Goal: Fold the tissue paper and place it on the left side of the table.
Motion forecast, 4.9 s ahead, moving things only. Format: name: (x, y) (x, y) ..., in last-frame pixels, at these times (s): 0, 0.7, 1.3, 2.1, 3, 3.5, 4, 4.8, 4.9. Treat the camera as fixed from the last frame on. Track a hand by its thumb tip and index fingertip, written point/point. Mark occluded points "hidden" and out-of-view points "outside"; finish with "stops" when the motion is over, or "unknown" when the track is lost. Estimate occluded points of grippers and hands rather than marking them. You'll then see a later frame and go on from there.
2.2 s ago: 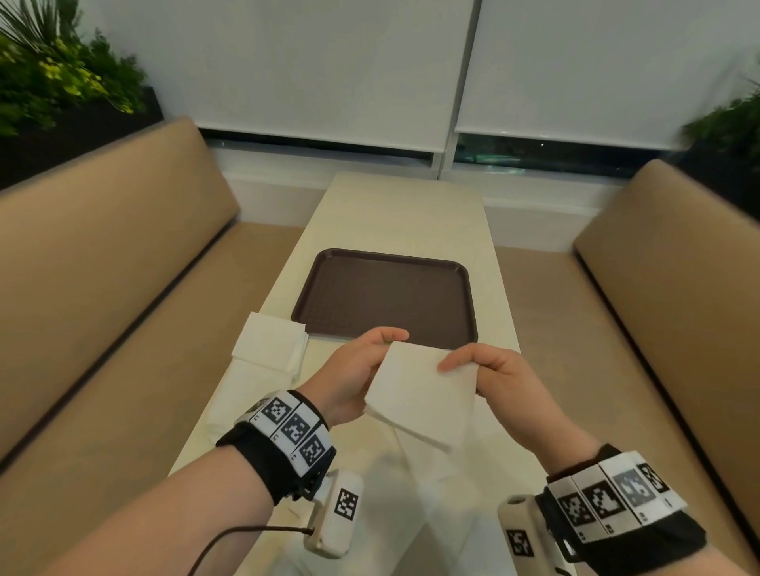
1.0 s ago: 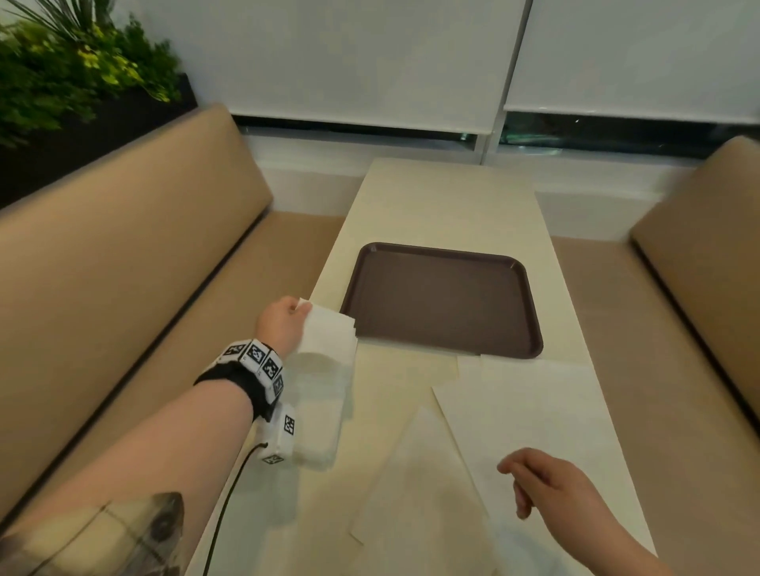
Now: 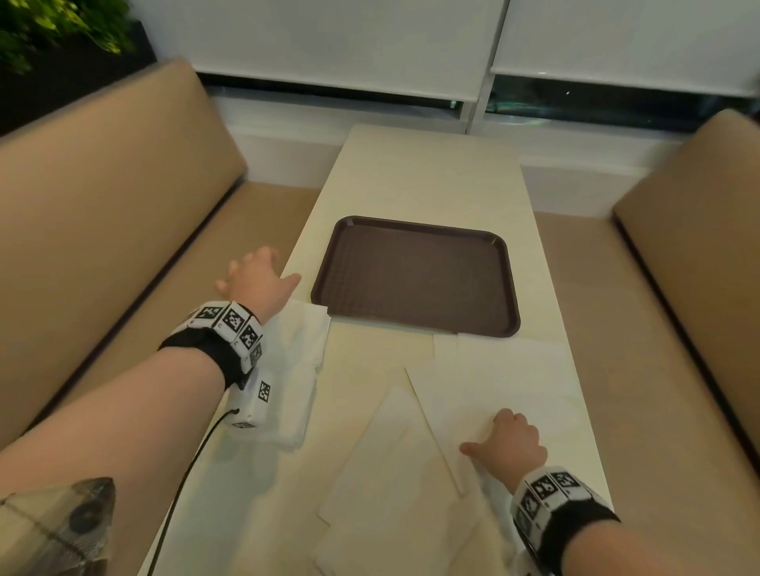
white tissue paper: (461, 422) (475, 438) (507, 416) (550, 494) (373, 482) (273, 402) (276, 404) (277, 408) (275, 411)
left hand: (298, 272)/(275, 256) (455, 419)/(446, 429) (469, 397)/(488, 387) (503, 422)/(518, 414) (345, 426)/(320, 464) (259, 372)/(245, 378) (256, 375)/(240, 387) (269, 366)/(239, 360) (269, 360)/(243, 352)
right hand: (459, 440)/(495, 422) (494, 434)/(486, 438) (522, 412)/(504, 395) (566, 447)/(580, 468) (476, 472)/(480, 501) (479, 504)/(467, 521) (459, 500)/(449, 515) (425, 500)/(456, 462) (434, 486)/(452, 462)

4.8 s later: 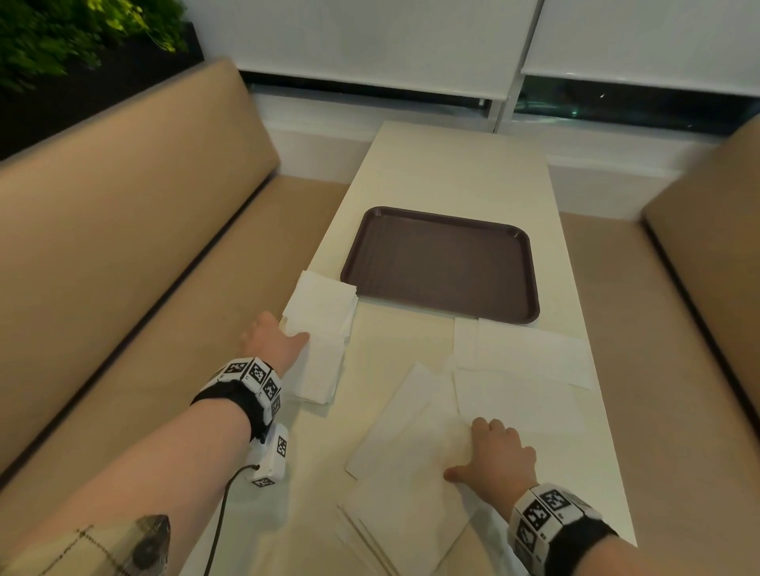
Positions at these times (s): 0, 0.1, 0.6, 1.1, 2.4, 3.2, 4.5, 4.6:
white tissue paper: (413, 487) (413, 487) (430, 476) (499, 435) (502, 474) (310, 356) (296, 368) (296, 369)
left hand: (303, 334)/(276, 328) (304, 328)/(281, 320) (453, 435)/(456, 400) (492, 407)/(492, 398) (488, 410)/(469, 436) (293, 334)/(278, 347) (286, 339)/(275, 346) (286, 339)/(272, 342)
right hand: (442, 462)/(472, 432) (450, 450)/(468, 431) (476, 425)/(469, 440) (510, 416)/(498, 401) (502, 413)/(530, 446) (371, 396)/(362, 378) (311, 395)/(312, 355) (312, 396)/(313, 354)

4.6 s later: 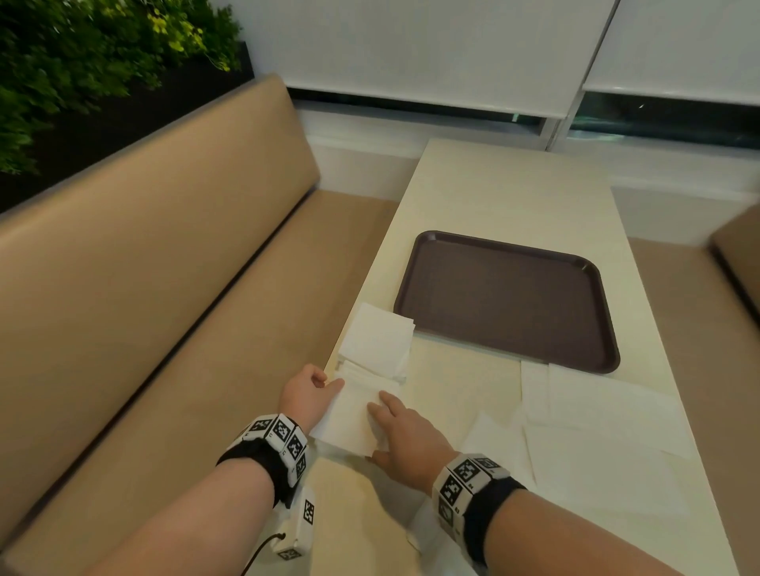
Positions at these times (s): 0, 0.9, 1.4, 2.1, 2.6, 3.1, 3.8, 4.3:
left hand: (340, 379)/(325, 381) (337, 375)/(335, 382) (335, 376)/(333, 384) (341, 370)/(326, 370) (339, 371)/(314, 364) (520, 527)/(505, 483) (505, 485)/(503, 484) outside/(630, 542)
right hand: (371, 451)/(370, 399) (385, 438)/(398, 385) (395, 439)/(382, 394) (401, 438)/(384, 389) (416, 435)/(397, 386) outside outside/(646, 553) outside

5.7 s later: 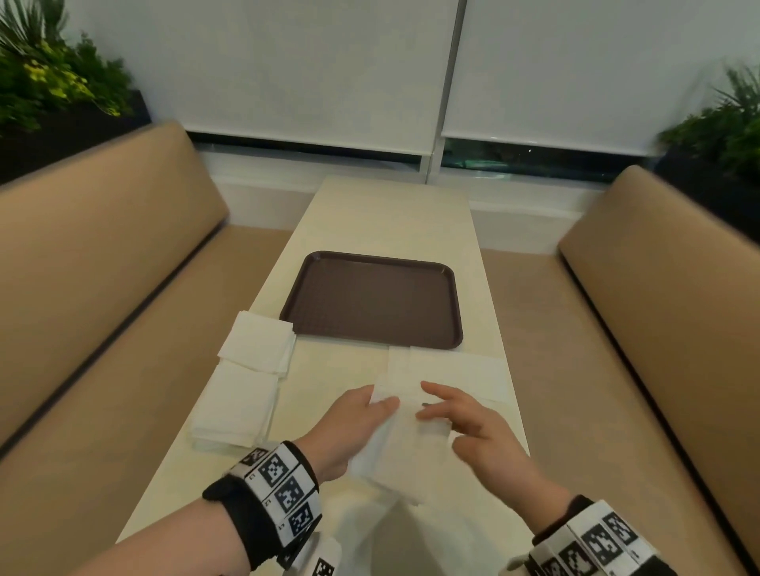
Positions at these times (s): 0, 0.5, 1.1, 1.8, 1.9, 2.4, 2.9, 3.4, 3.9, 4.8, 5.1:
white tissue paper: (410, 442) (376, 448) (228, 384) (228, 395) stops
white tissue paper: (444, 421) (444, 421) (444, 421) (444, 421) (444, 421) (444, 421) (445, 417) (472, 429) (464, 394) (426, 394) (413, 401)
left hand: (394, 394)/(403, 398) (379, 403)/(381, 412) (232, 373)/(231, 375) (259, 396)/(249, 380) (265, 399)/(252, 376) (263, 393)/(250, 373) (342, 396)/(343, 380) (428, 413)/(438, 393) (434, 376)/(438, 367) (392, 361)/(399, 356) (387, 336)/(400, 359)
right hand: (462, 449)/(415, 424) (405, 411)/(412, 430) (427, 454)/(419, 468) (420, 480)/(413, 491) (424, 484)/(419, 493) (435, 471)/(430, 465) (409, 425)/(407, 436) (471, 383)/(476, 396) (466, 395)/(451, 382) (444, 377)/(435, 383) (443, 381)/(424, 390)

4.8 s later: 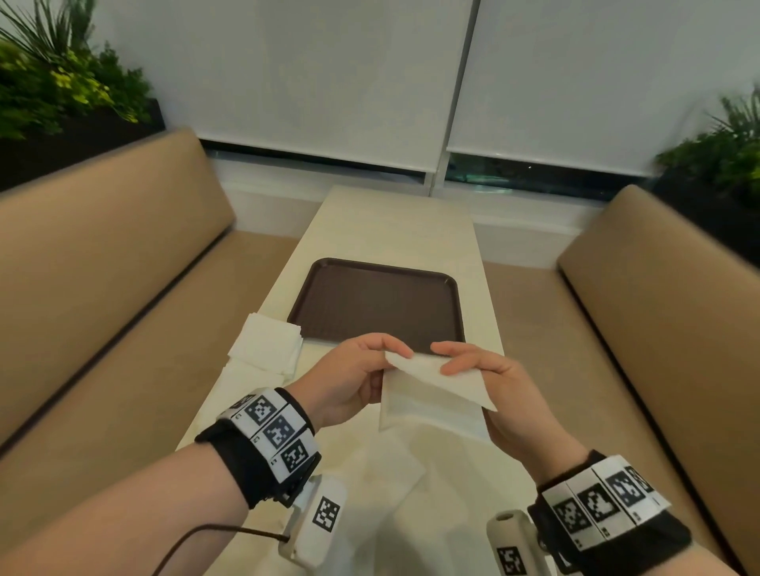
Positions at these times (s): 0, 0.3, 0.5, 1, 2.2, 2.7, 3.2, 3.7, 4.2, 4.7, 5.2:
white tissue paper: (435, 394) (423, 402) (416, 411) (386, 447) (247, 402) (250, 403) (249, 402) (244, 391) stops
white tissue paper: (350, 493) (350, 493) (350, 493) (350, 493) (350, 493) (350, 493) (350, 493) (348, 465) (395, 428) (415, 421) (428, 423)
white tissue paper: hidden hidden hidden hidden hidden hidden hidden (347, 465) (395, 426) (419, 420) (441, 421)
left hand: (402, 362)/(410, 357) (399, 338)/(411, 360) (404, 365)/(404, 348) (399, 399)/(395, 397) (232, 383)/(223, 394) (235, 377)/(222, 378) (240, 369)/(222, 361) (339, 394)/(340, 376) (389, 399)/(391, 407) (392, 420)/(400, 416) (410, 399)/(399, 377)
right hand: (452, 379)/(445, 382) (450, 383)/(434, 389) (449, 389)/(427, 393) (389, 397)/(403, 421) (412, 467)/(403, 483) (386, 467)/(403, 447) (385, 465)/(401, 454) (408, 436)/(411, 445) (422, 412)/(416, 411) (441, 407)/(430, 397) (453, 397)/(447, 409)

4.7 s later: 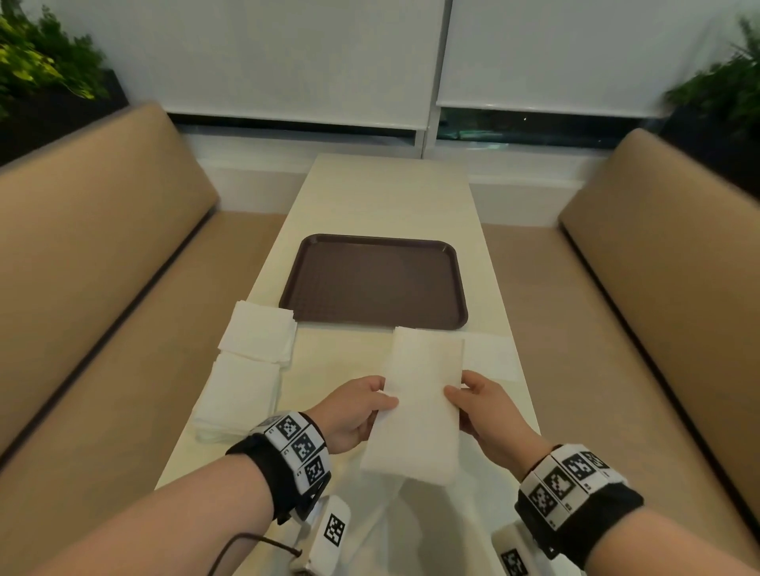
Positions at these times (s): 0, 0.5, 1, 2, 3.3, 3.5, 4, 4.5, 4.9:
white tissue paper: (419, 404) (432, 407) (424, 406) (412, 483) (422, 353) (415, 376) (419, 386) (413, 412) (379, 429)
white tissue paper: (423, 406) (447, 409) (457, 402) (467, 469) (447, 492) stops
left hand: (395, 405)/(403, 399) (413, 382)/(399, 360) (432, 382)/(445, 384) (415, 411)/(411, 445) (392, 346)/(401, 328) (388, 330)/(396, 319) (386, 317)/(413, 345) (407, 344)/(412, 351) (364, 379)/(356, 390)
right hand: (446, 388)/(434, 379) (458, 377)/(453, 391) (444, 383)/(431, 384) (467, 449)/(473, 445) (446, 344)/(429, 325) (456, 335)/(429, 328) (478, 368)/(440, 342) (410, 354)/(410, 365) (400, 384)/(412, 408)

